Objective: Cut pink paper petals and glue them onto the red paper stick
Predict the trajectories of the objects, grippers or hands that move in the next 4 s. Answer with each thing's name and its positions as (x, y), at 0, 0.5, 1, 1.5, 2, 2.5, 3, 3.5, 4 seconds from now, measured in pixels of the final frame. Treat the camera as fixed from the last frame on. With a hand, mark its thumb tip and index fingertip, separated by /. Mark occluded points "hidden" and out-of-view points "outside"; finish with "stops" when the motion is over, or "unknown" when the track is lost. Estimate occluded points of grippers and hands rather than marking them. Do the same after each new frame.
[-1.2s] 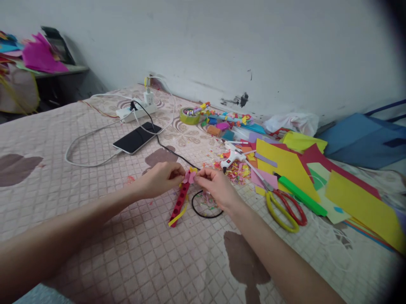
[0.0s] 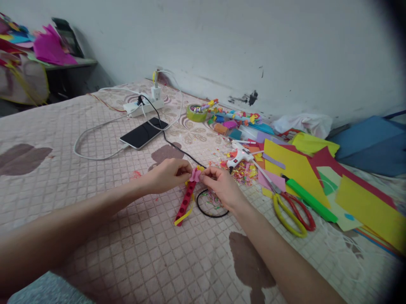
red paper stick with pink and yellow decorations: (187, 198) (187, 198) (187, 198) (187, 198) (187, 198) (187, 198) (188, 197) (189, 197) (192, 191)
left hand: (190, 176)/(190, 179) (189, 176)/(191, 180) (191, 176)/(190, 180) (190, 176)/(190, 180) (189, 175)/(189, 179) (189, 176)/(190, 179) (189, 168)/(189, 170) (183, 173)/(171, 179) (191, 197)/(182, 202)
right hand: (200, 177)/(200, 179) (200, 178)/(199, 179) (200, 177)/(200, 180) (200, 179)/(201, 184) (206, 174)/(207, 179) (201, 177)/(202, 181) (220, 172)/(221, 180) (241, 194)/(239, 201) (242, 203)/(242, 211)

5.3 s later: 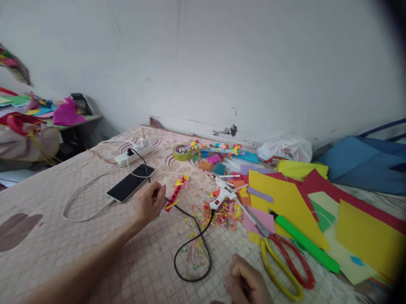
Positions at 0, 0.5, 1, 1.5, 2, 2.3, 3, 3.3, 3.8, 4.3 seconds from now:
white hot glue gun: (224, 193) (224, 193) (224, 193) (224, 193) (224, 193) (224, 193) (224, 188) (210, 182) (207, 187) (210, 189)
left hand: (164, 189)/(159, 197) (160, 201)/(143, 218) (171, 239)/(167, 256) (179, 229)/(172, 249) (181, 245)/(178, 252) (193, 236)/(196, 236) (224, 202)/(213, 203) (209, 207)/(206, 211) (206, 215)/(209, 214) (207, 218)/(211, 216)

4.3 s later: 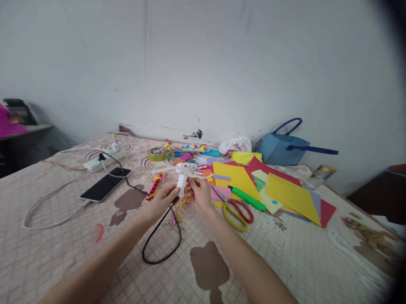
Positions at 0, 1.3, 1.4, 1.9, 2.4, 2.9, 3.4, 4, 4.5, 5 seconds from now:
white hot glue gun: (183, 174) (184, 175) (184, 175) (196, 176) (197, 194) (194, 195) (195, 194) (203, 194) (196, 196) (213, 190)
left hand: (182, 189)/(185, 191) (183, 192)/(185, 194) (183, 193)/(185, 194) (180, 191)/(180, 191) (177, 190)/(174, 188) (174, 191)/(173, 194) (174, 191)/(173, 196) (182, 191)/(178, 203) (181, 190)/(179, 196) (182, 191)/(178, 200)
right hand: (190, 177)/(189, 186) (203, 172)/(201, 180) (195, 178)/(193, 186) (189, 190)/(189, 191) (188, 212)/(187, 210) (185, 217)/(185, 213) (191, 210)/(190, 212) (194, 210)/(194, 214) (186, 217)/(185, 217) (199, 208)/(197, 210)

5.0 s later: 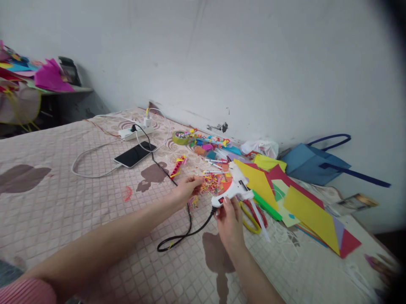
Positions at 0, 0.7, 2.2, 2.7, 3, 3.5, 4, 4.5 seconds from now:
white hot glue gun: (237, 185) (217, 189) (219, 188) (217, 189) (219, 188) (229, 186) stops
left hand: (208, 178)/(201, 185) (207, 175)/(205, 180) (209, 177)/(208, 179) (210, 177)/(206, 181) (211, 182)/(206, 186) (209, 194)/(202, 200) (209, 183)/(211, 185) (181, 167)/(179, 166)
right hand: (223, 199)/(220, 200) (208, 204)/(205, 204) (211, 203)/(207, 202) (207, 204)/(203, 205) (210, 203)/(207, 202) (219, 199)/(215, 198) stops

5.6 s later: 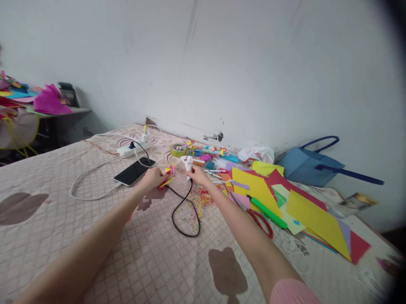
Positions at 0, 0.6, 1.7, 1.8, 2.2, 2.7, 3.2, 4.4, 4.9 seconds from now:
small pink paper sheet: (242, 201) (242, 201) (242, 204) (242, 200) (252, 197) (236, 213) (235, 216) stops
left hand: (168, 175)/(162, 182) (167, 165)/(164, 169) (225, 231)/(226, 234) (226, 234)/(227, 239) (225, 232)/(225, 235) (214, 219)/(223, 214) (216, 221)/(224, 215) (222, 214)/(214, 216) (222, 215)/(211, 215)
right hand: (186, 170)/(187, 167) (197, 177)/(196, 177) (234, 202)/(230, 196) (235, 200)/(232, 197) (259, 195)/(255, 197) (242, 221)/(239, 211) (235, 222)/(233, 217) (230, 218)/(233, 224) (230, 218)/(233, 224)

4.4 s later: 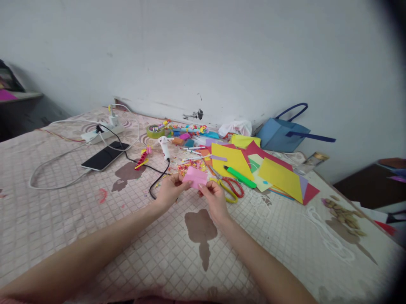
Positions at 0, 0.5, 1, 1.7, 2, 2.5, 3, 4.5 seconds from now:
left hand: (193, 182)/(186, 186) (193, 184)/(185, 185) (194, 184)/(187, 175) (198, 190)/(194, 188) (197, 190)/(193, 187) (194, 182)/(193, 183) (195, 187)/(193, 184) (192, 189)/(187, 188)
right hand: (201, 185)/(204, 190) (201, 186)/(205, 190) (201, 186)/(205, 180) (200, 185)/(199, 186) (197, 188)/(196, 186) (200, 185)/(202, 190) (198, 186)/(199, 193) (201, 184)/(203, 193)

